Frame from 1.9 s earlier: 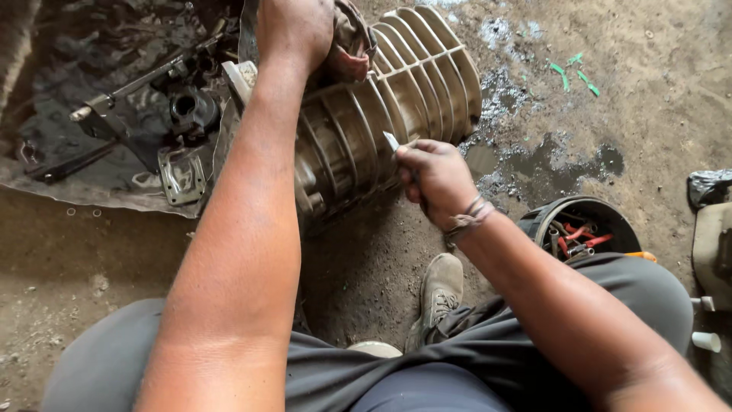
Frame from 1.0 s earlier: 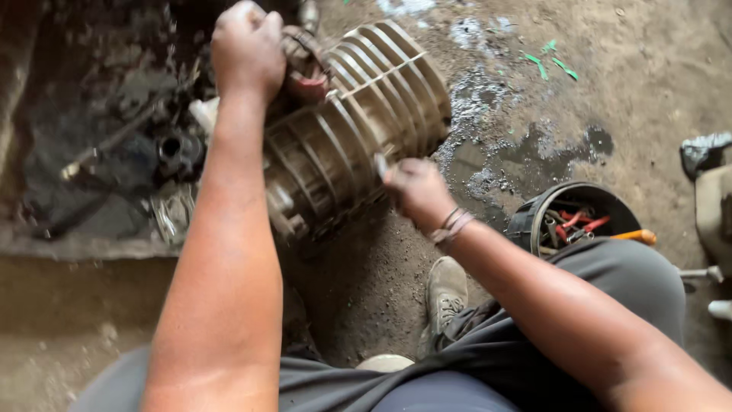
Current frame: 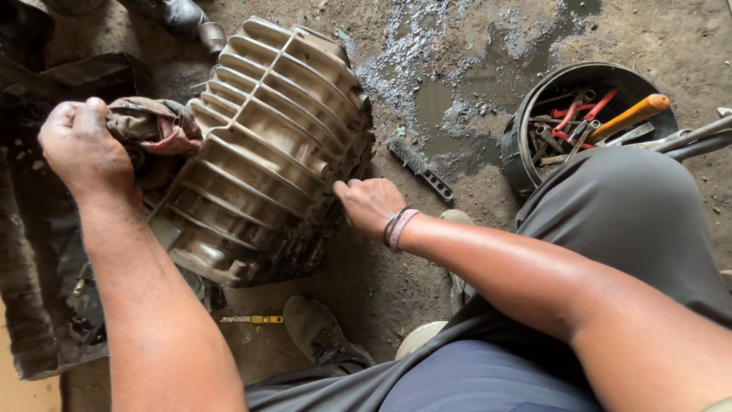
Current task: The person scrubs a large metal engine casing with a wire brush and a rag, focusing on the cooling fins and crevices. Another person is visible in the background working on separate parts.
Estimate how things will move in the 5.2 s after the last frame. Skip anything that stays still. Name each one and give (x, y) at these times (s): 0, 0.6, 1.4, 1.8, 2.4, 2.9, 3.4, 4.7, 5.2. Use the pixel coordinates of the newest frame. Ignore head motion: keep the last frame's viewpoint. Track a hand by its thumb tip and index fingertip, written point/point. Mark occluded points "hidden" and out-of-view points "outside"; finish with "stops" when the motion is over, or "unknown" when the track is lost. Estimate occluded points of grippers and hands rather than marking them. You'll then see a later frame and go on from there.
large finned metal engine casing: (269, 158) (259, 164) (256, 159) (268, 168) (257, 170) (247, 176) (252, 169) (266, 183) (255, 173)
dirty reddish rag: (154, 126) (156, 129) (154, 127) (174, 138) (167, 133) (165, 135) (172, 134) (189, 141) (163, 133)
left hand: (97, 108)/(105, 120) (94, 111)/(99, 126) (95, 106)/(100, 126) (108, 114)/(120, 132) (104, 109)/(117, 128) (101, 113)/(113, 129) (105, 105)/(119, 125) (133, 114)/(143, 131) (104, 111)/(115, 123)
right hand: (350, 197)/(349, 194) (331, 209)/(332, 209) (336, 206)/(336, 206) (340, 215)/(340, 211) (334, 206)/(336, 208) (327, 212)/(333, 212) (329, 217)/(331, 213) (335, 208)/(346, 207) (317, 213)/(330, 216)

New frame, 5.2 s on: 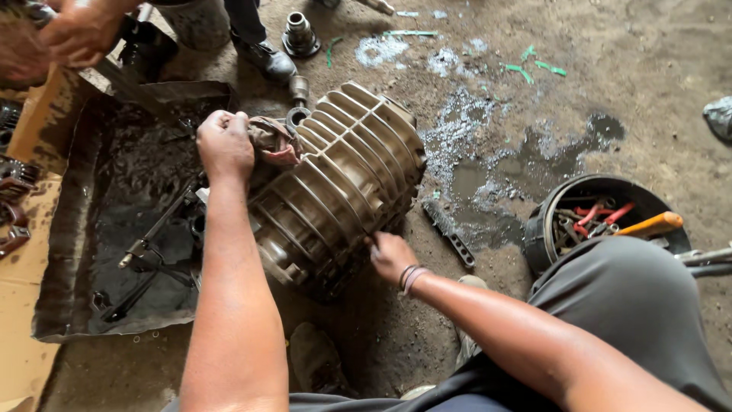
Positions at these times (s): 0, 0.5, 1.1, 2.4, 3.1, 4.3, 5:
large finned metal engine casing: (332, 189) (335, 189) (335, 190) (330, 192) (334, 185) (332, 174) (320, 185)
dirty reddish rag: (273, 141) (272, 139) (273, 140) (280, 142) (273, 138) (263, 144) (244, 156)
left hand: (240, 115)/(242, 125) (236, 113)/(239, 125) (236, 115)/(238, 125) (244, 116)/(246, 127) (238, 111)/(239, 123) (237, 122)/(236, 131) (219, 132)/(238, 147)
right hand: (369, 238)/(377, 244) (374, 238)/(380, 244) (385, 233)/(387, 235) (376, 240)/(375, 238) (369, 229)/(373, 230) (370, 227)/(369, 232) (382, 246)/(381, 251)

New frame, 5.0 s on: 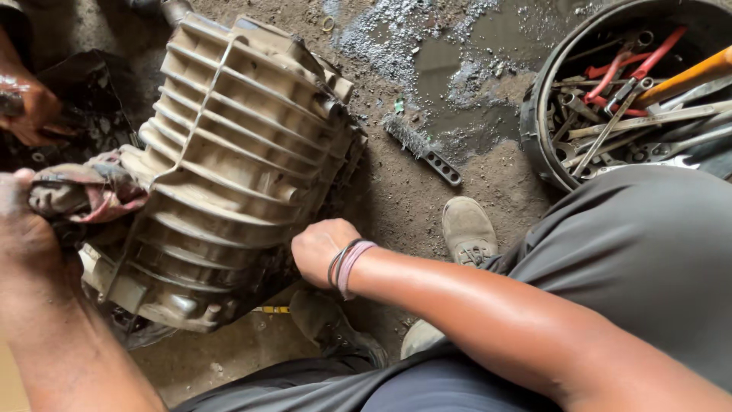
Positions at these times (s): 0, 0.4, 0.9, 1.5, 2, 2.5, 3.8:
large finned metal engine casing: (223, 177) (228, 179) (201, 189) (195, 195) (222, 184) (231, 171) (236, 175)
dirty reddish rag: (89, 191) (92, 167) (94, 162) (94, 166) (110, 159) (115, 155) (107, 150)
small metal scraper blade: (267, 223) (261, 223) (271, 238) (279, 244) (285, 249) hidden hidden
left hand: (29, 179)/(70, 186) (19, 159)/(31, 152) (2, 153)/(29, 159) outside/(25, 163) (20, 148)/(39, 158) (38, 146)/(51, 152) (37, 142)/(44, 149)
right hand: (304, 256)/(308, 258) (279, 231)/(277, 224) (268, 242)/(292, 242) (305, 235)/(302, 232) (293, 251)/(294, 243) (319, 240)/(318, 233) (328, 217)/(332, 219)

